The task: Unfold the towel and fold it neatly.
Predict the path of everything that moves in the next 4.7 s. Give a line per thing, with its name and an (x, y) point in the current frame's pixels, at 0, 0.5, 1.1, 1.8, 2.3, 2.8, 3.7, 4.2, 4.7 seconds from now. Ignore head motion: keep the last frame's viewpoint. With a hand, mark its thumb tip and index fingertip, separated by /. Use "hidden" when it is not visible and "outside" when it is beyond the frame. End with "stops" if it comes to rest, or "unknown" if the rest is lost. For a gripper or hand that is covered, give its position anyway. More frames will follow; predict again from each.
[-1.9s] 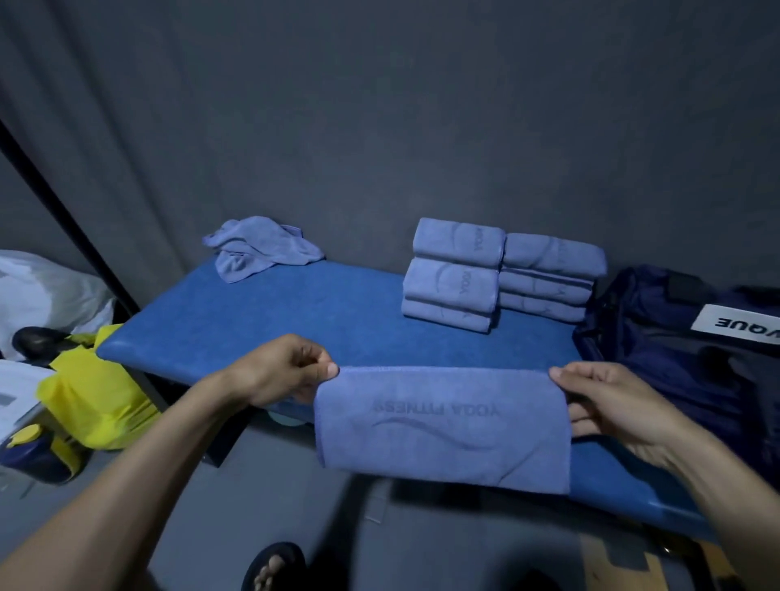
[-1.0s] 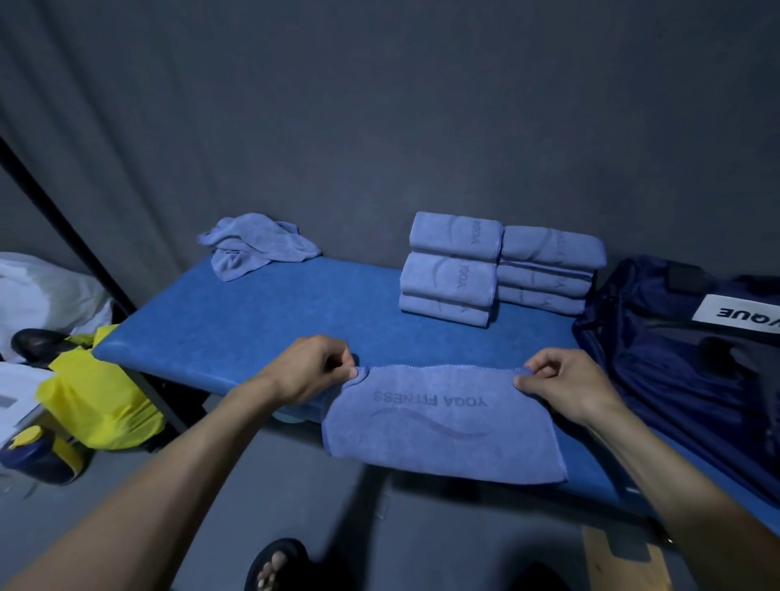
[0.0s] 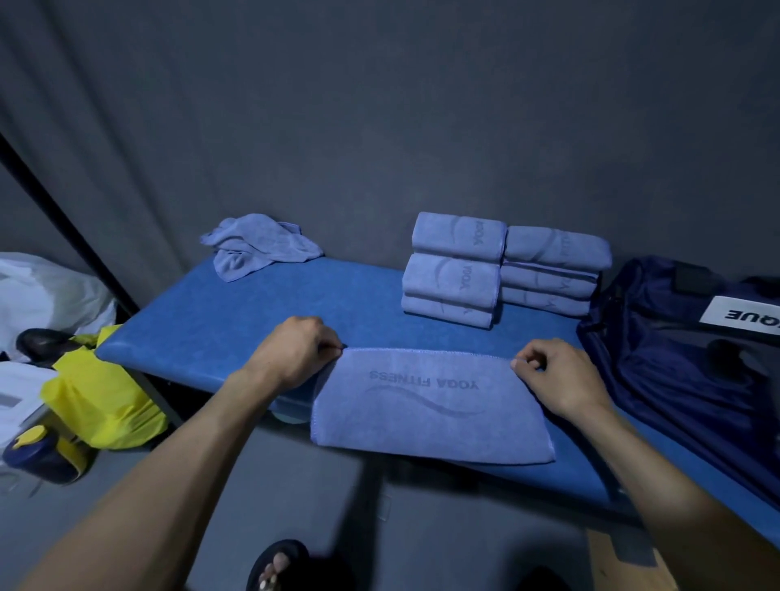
lavender yoga fitness towel: (430, 406) (429, 403) (431, 408) (441, 406) (427, 409) (423, 364) (351, 374) (267, 184) (317, 325)
left hand: (334, 349)/(341, 353) (329, 337)/(332, 346) (329, 351)/(327, 355) (342, 365)/(327, 361) (372, 327)/(366, 329) (359, 348)/(367, 315) (234, 282)/(257, 270) (180, 104)/(192, 105) (310, 384)/(295, 385)
right hand: (515, 361)/(518, 370) (519, 361)/(530, 371) (519, 367)/(526, 370) (523, 351)/(533, 355) (413, 339)/(414, 310) (399, 277)/(408, 280) (387, 242)/(404, 263) (328, 125)/(329, 129) (381, 371)/(381, 366)

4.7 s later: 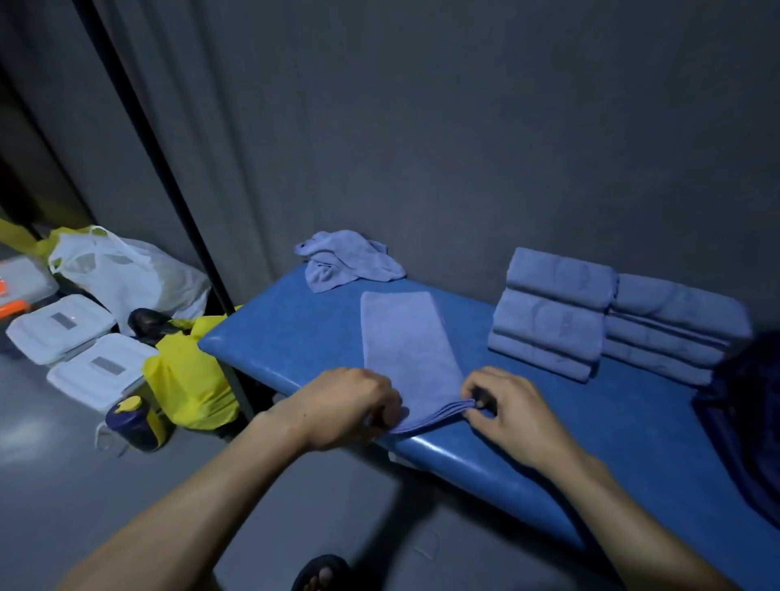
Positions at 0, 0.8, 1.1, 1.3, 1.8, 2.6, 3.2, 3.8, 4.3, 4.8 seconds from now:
lavender yoga fitness towel: (408, 353) (411, 363) (410, 366) (412, 371) (418, 386) (430, 383) (425, 384) (411, 378) (413, 360) (413, 364)
left hand: (400, 415)/(382, 411) (383, 437)/(386, 429) (377, 440)/(378, 432) (389, 452)/(383, 437) (433, 336)/(419, 343) (442, 302)/(432, 311) (458, 324)/(451, 303) (408, 350)/(405, 348) (372, 449)/(407, 387) (390, 441)/(416, 403)
right hand: (469, 411)/(470, 407) (462, 436)/(470, 432) (464, 430)/(472, 434) (454, 455)/(471, 452) (451, 429)/(476, 430) (451, 417)/(476, 428) (455, 420)/(475, 432) (427, 447)/(419, 388) (427, 461)/(432, 402) (428, 459)/(426, 410)

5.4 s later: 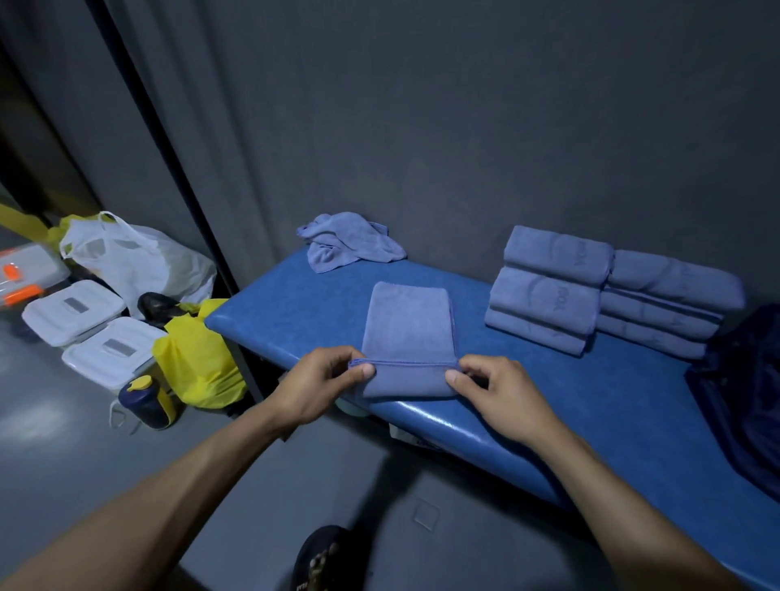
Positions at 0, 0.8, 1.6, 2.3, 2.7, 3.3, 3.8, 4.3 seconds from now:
lavender yoga fitness towel: (409, 341) (410, 337) (409, 333) (420, 349) (420, 350) (424, 350) (423, 348) (432, 377)
left hand: (372, 367)/(364, 381) (377, 348)/(362, 347) (373, 373)/(385, 348) (380, 349)/(364, 374) (381, 352)/(368, 358) (375, 361)/(396, 350) (384, 377)/(399, 343) (391, 359)/(385, 369)
right hand: (449, 373)/(474, 393) (447, 357)/(460, 348) (455, 382)/(438, 357) (464, 349)/(489, 370) (457, 350)/(465, 357) (456, 350)/(466, 352) (448, 390)/(449, 354) (469, 379)/(484, 386)

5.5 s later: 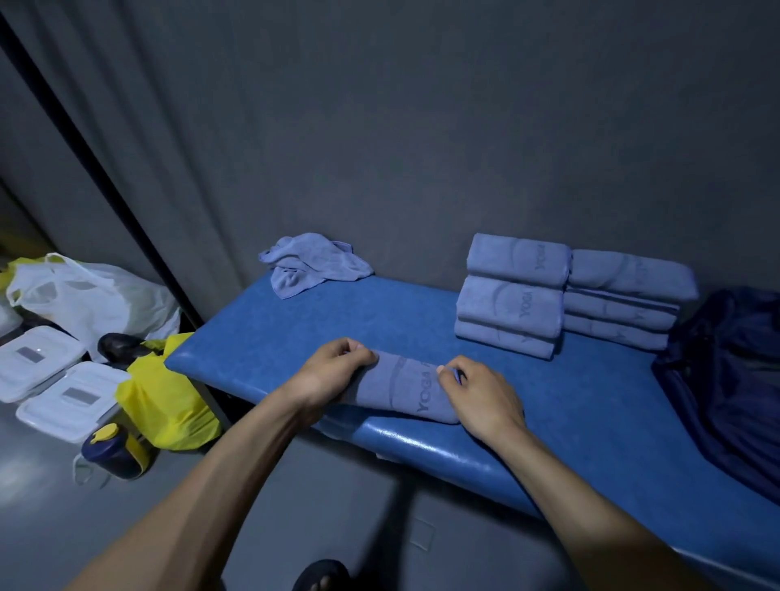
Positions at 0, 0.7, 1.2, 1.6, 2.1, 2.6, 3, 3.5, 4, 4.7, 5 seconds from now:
lavender yoga fitness towel: (402, 385) (556, 378) (661, 352) (644, 323) (615, 336) (624, 336) (621, 345) stops
lavender yoga fitness towel: (312, 262) (312, 262) (312, 262) (312, 262) (312, 262) (312, 262) (312, 262) (312, 262) (312, 262) (333, 268) (405, 318)
left hand: (378, 354)/(369, 357) (497, 343)/(499, 338) (577, 332)/(578, 317) (544, 323)/(555, 309) (531, 327)/(545, 312) (556, 321)/(562, 309) (611, 384)/(623, 341) (553, 334)/(582, 321) (351, 312)/(350, 304) (364, 274)/(365, 268) (404, 271)/(403, 262)
right hand: (444, 365)/(453, 385) (580, 348)/(566, 350) (693, 333)/(700, 350) (685, 314)/(692, 336) (649, 323)/(668, 339) (656, 317)/(683, 339) (650, 348)/(643, 345) (615, 316)/(603, 304) (399, 367)/(392, 350) (399, 357)/(397, 345) (424, 319)/(431, 295)

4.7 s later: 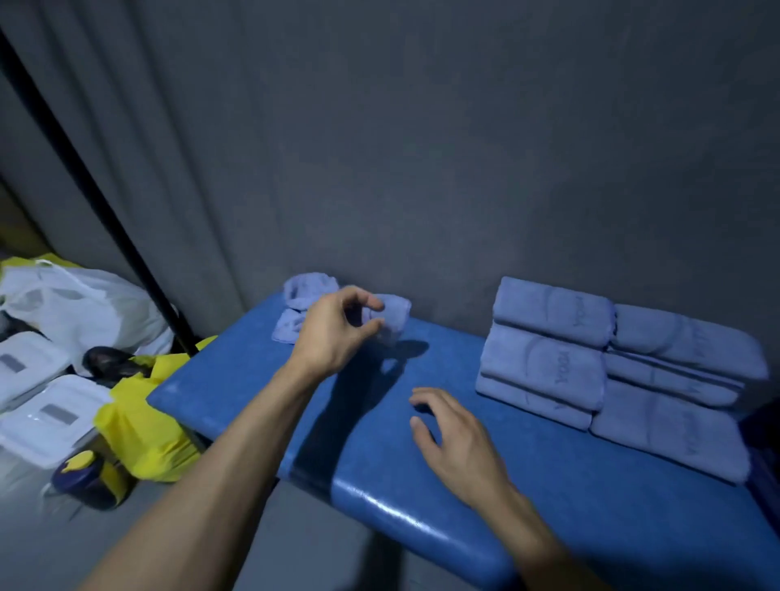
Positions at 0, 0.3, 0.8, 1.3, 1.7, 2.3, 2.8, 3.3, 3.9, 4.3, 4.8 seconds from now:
lavender yoga fitness towel: (341, 307) (428, 388) (463, 471) (451, 461) (445, 464) (485, 412) (487, 514) (384, 411) (468, 486) (447, 443) (453, 482)
left hand: (377, 319)/(379, 313) (432, 337)/(433, 329) (520, 449)/(496, 426) (466, 385)/(461, 424) (452, 391)/(464, 396) (348, 334)/(362, 323) (500, 414)/(470, 424) (252, 276)/(263, 296) (477, 332)/(466, 362) (368, 297)/(369, 293) (447, 372)/(438, 383)
right hand: (412, 420)/(410, 403) (452, 395)/(460, 361) (508, 405)/(499, 410) (487, 441)/(481, 403) (473, 428)/(485, 433) (612, 371)/(593, 365) (493, 444)/(490, 423) (611, 402)/(593, 423) (498, 433)/(492, 426) (546, 404)/(540, 422) (547, 448)/(547, 454)

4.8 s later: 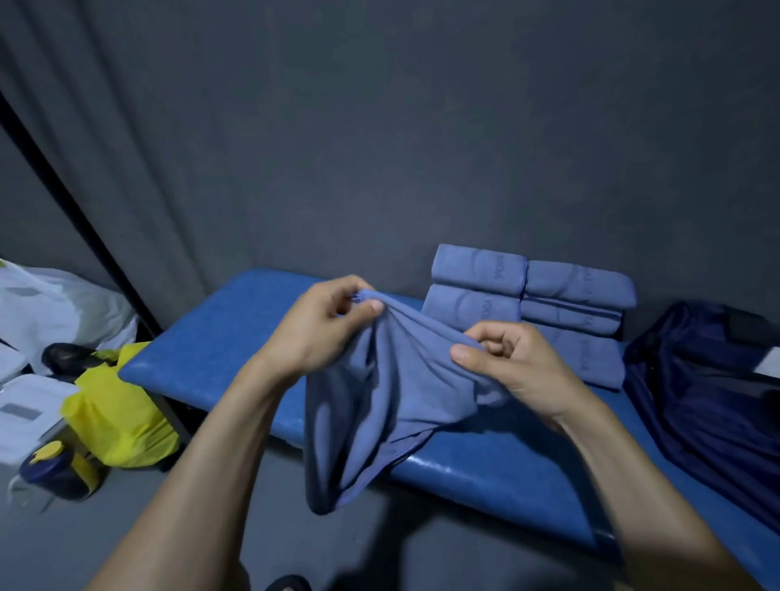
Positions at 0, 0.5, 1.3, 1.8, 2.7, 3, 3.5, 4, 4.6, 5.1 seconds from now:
lavender yoga fitness towel: (388, 388) (414, 371) (438, 410) (438, 434) (431, 440) (430, 453) (424, 454) (430, 448) (427, 459) (421, 428)
left hand: (379, 304)/(374, 315) (261, 260)/(271, 261) (379, 294)/(393, 298) (416, 319)/(425, 334) (429, 315)/(436, 332) (446, 338)/(462, 349) (448, 343)/(448, 349) (432, 337)/(427, 352) (407, 359)/(396, 376) (325, 359)/(330, 357)
right hand: (451, 348)/(456, 357) (526, 326)/(519, 331) (492, 326)/(486, 326) (461, 326)/(452, 325) (447, 315)/(456, 323) (429, 342)/(437, 330) (427, 336)/(438, 337) (434, 320)/(441, 325) (424, 340)/(430, 346) (493, 300)/(493, 306)

